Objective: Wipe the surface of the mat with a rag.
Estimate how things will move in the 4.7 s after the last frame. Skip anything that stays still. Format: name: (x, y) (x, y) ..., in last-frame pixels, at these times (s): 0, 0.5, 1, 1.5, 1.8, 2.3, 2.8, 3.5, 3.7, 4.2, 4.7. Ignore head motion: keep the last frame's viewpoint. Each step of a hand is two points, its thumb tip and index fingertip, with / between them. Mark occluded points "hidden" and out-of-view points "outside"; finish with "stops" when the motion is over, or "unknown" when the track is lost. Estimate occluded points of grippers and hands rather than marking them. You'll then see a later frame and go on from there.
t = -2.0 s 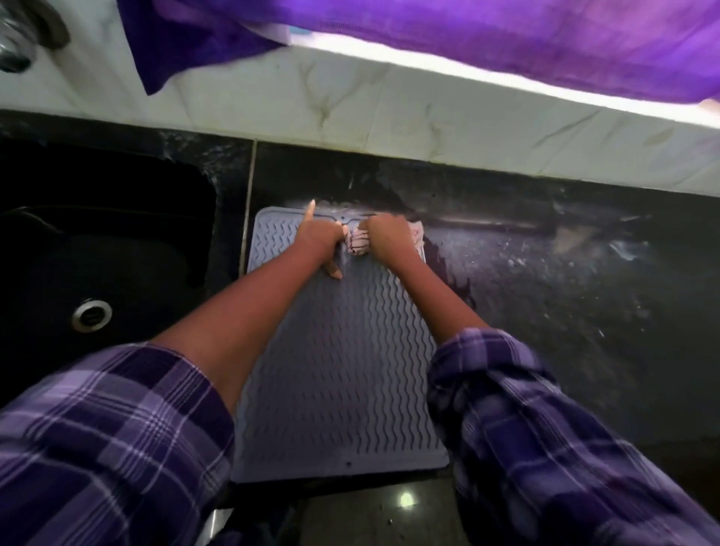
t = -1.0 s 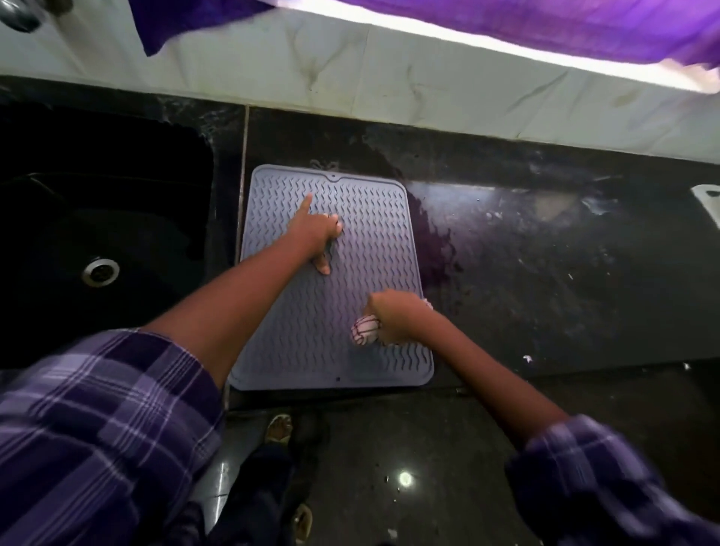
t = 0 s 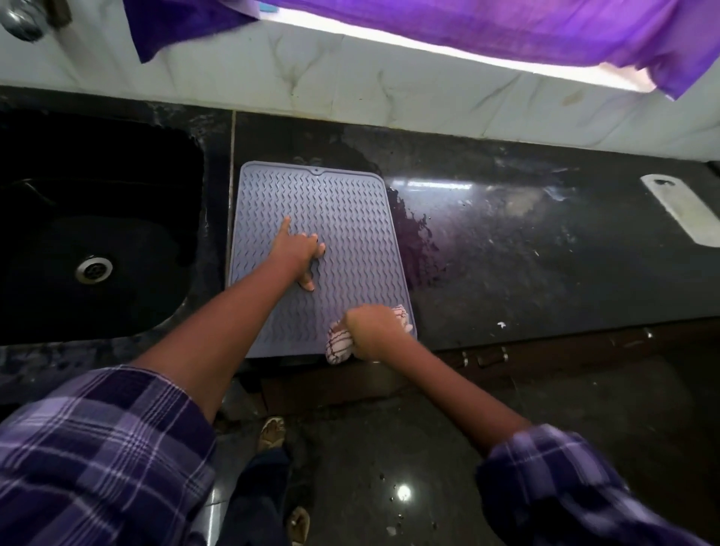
white and red checked rag: (362, 334) (391, 339) (392, 335) (387, 275) (396, 256) (350, 236) (359, 175) (345, 203) (355, 164) (366, 168) (371, 190)
left hand: (312, 287)/(318, 243) (313, 286)/(317, 248) (316, 287)/(317, 253) (379, 256)/(375, 264) (386, 272)/(383, 260) (354, 212)/(348, 219) (329, 216)/(327, 174) (331, 212)/(327, 171) (332, 214)/(324, 173) (333, 215)/(326, 172) (335, 218)/(326, 172)
right hand: (349, 340)/(346, 327) (377, 340)/(376, 334) (388, 334)/(387, 330) (390, 298)/(385, 283) (406, 236)/(384, 233) (341, 231)/(339, 226) (346, 173)/(345, 174) (343, 207)/(346, 198) (350, 165)/(353, 165) (359, 167)/(363, 168) (360, 181)/(364, 182)

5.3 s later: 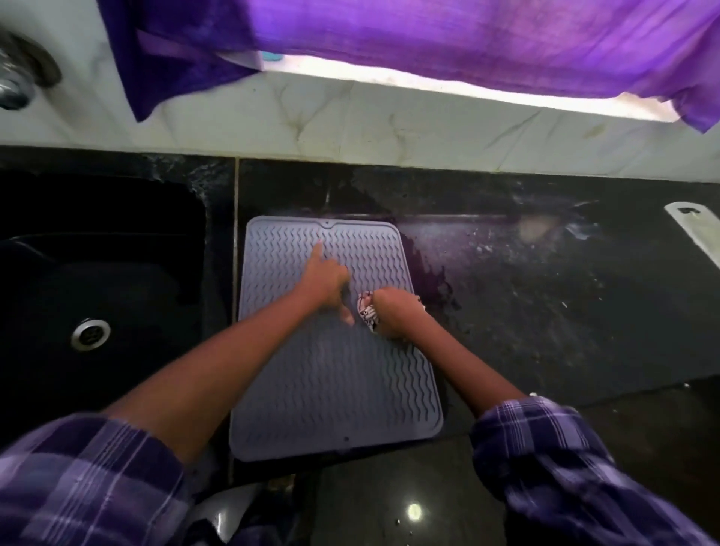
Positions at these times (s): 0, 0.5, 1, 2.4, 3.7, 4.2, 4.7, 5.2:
white and red checked rag: (377, 312) (409, 418) (403, 429) (397, 229) (390, 247) (402, 244) (385, 237) (382, 240)
left hand: (353, 319)/(345, 283) (350, 350)/(344, 284) (353, 346)/(330, 317) (357, 280)/(355, 242) (365, 279)/(351, 246) (365, 281)/(350, 250) (345, 285)/(323, 245) (347, 284)/(323, 242)
right hand: (368, 315)/(376, 310) (408, 423)/(404, 408) (408, 431)/(405, 417) (392, 225)/(385, 220) (374, 249)/(371, 246) (381, 239)/(377, 238) (366, 233)/(362, 227) (363, 238)/(364, 236)

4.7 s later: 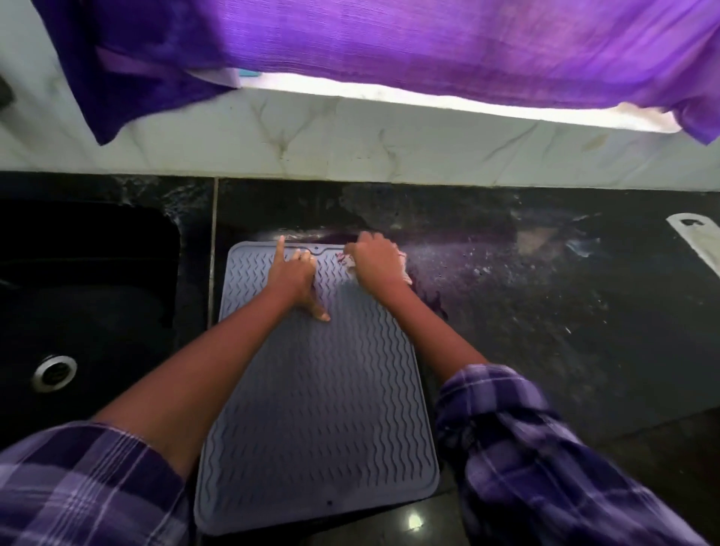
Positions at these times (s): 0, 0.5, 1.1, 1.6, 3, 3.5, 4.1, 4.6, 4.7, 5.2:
grey ribbed silicone mat: (318, 369) (320, 368) (316, 369) (314, 369) (315, 371) (317, 374) (320, 369) (317, 371) (316, 371) (305, 379)
white and red checked rag: (375, 263) (371, 267) (355, 314) (412, 324) (401, 433) (382, 491) (331, 440) (256, 487) (252, 515) (340, 507)
left hand: (331, 317)/(309, 271) (334, 316)/(308, 269) (330, 318)/(307, 263) (361, 330)/(344, 268) (339, 447)/(330, 363) (335, 437)/(319, 387) (259, 414)/(267, 368) (247, 406)/(274, 363) (246, 409)/(274, 363) (243, 417)/(263, 376)
right hand: (354, 261)/(349, 253) (351, 266)/(352, 262) (357, 317)/(354, 308) (401, 334)/(396, 316) (387, 437)/(381, 408) (357, 507)/(350, 478) (307, 441)/(302, 412) (228, 509)/(223, 471) (240, 535)/(236, 502) (341, 502)/(335, 476)

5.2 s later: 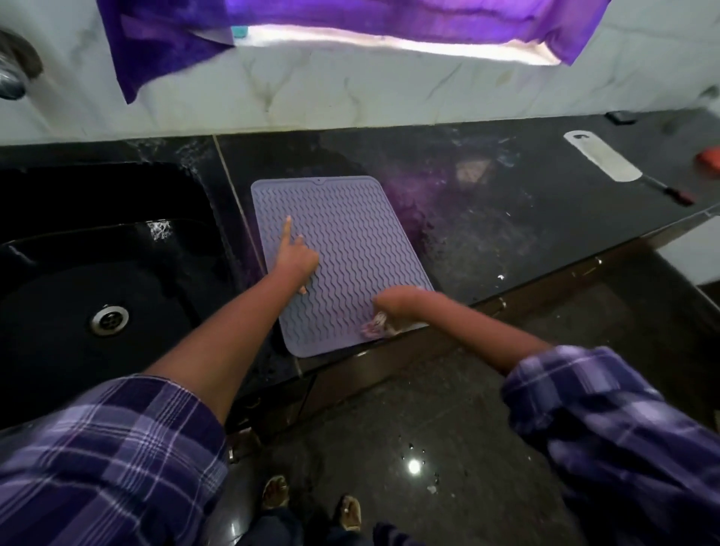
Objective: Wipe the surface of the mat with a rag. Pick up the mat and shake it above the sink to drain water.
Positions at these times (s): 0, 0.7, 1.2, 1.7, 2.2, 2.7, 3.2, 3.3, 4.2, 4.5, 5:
grey ribbed silicone mat: (338, 259) (342, 259) (342, 261) (342, 264) (339, 268) (340, 267) (345, 264) (345, 262) (346, 267) (345, 272) (340, 280)
white and red checked rag: (385, 324) (435, 252) (387, 183) (394, 253) (299, 185) (290, 195) (312, 289) (293, 274) (468, 204) (463, 223) (463, 223)
left hand: (299, 291)/(304, 267) (322, 265)/(309, 257) (342, 234)/(324, 196) (346, 242)/(326, 196) (271, 209)/(247, 166) (253, 195)/(250, 171) (267, 214)/(264, 184) (287, 232)/(274, 218) (275, 236)/(276, 237) (267, 220)/(265, 225) (266, 179)/(252, 182)
right hand: (386, 318)/(376, 311) (424, 247)/(422, 246) (381, 174)/(383, 170) (400, 239)/(397, 235) (305, 181)/(297, 173) (282, 195)/(279, 191) (310, 278)/(313, 278) (282, 272)/(291, 269) (460, 209)/(462, 202) (407, 191)/(405, 189) (364, 178)/(364, 174)

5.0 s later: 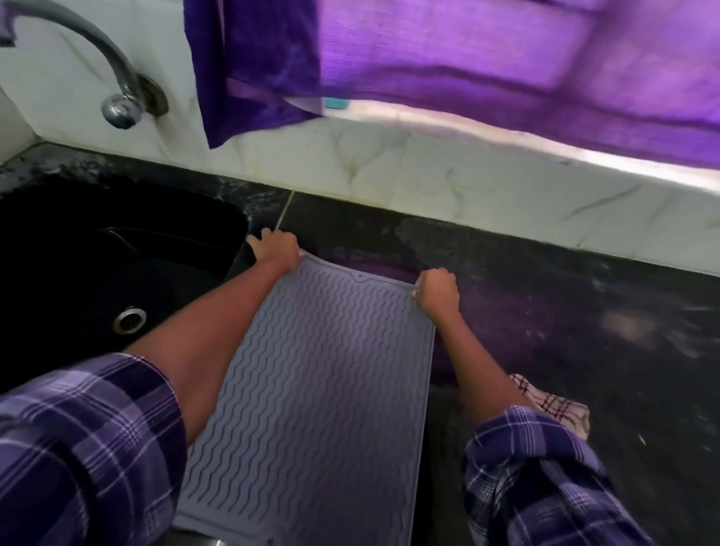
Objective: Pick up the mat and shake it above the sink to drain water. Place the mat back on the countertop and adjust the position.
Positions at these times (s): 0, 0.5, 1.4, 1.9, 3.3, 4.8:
grey ribbed silicone mat: (324, 400) (241, 295) outside outside (63, 131) (295, 343)
left hand: (300, 251)/(290, 248) (106, 107)/(109, 114) outside outside outside (230, 428)/(238, 411)
right hand: (417, 288)/(423, 282) (311, 115)/(331, 101) outside outside outside (329, 464)/(342, 445)

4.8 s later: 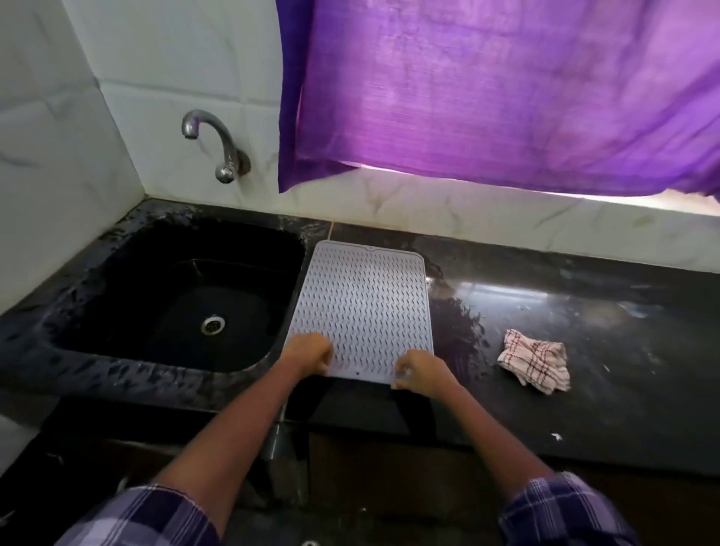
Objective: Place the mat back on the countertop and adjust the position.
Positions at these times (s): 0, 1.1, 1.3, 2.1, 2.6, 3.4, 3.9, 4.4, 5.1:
grey ribbed silicone mat: (362, 307) (367, 333) (369, 339) (370, 346) (374, 338) (380, 333) (380, 319) stops
left hand: (323, 367)/(325, 359) (326, 386)/(330, 383) (315, 380)/(321, 377) (326, 259)/(325, 250) (334, 248)/(332, 246) (331, 243)/(330, 237) (342, 327)/(337, 320) (321, 375)/(324, 371) (320, 368)/(325, 368)
right hand: (394, 383)/(400, 374) (426, 400)/(423, 404) (419, 408)/(424, 407) (419, 268)/(425, 269) (431, 261)/(434, 263) (433, 258)/(436, 257) (416, 325)/(426, 326) (427, 390)/(428, 382) (425, 395)/(424, 390)

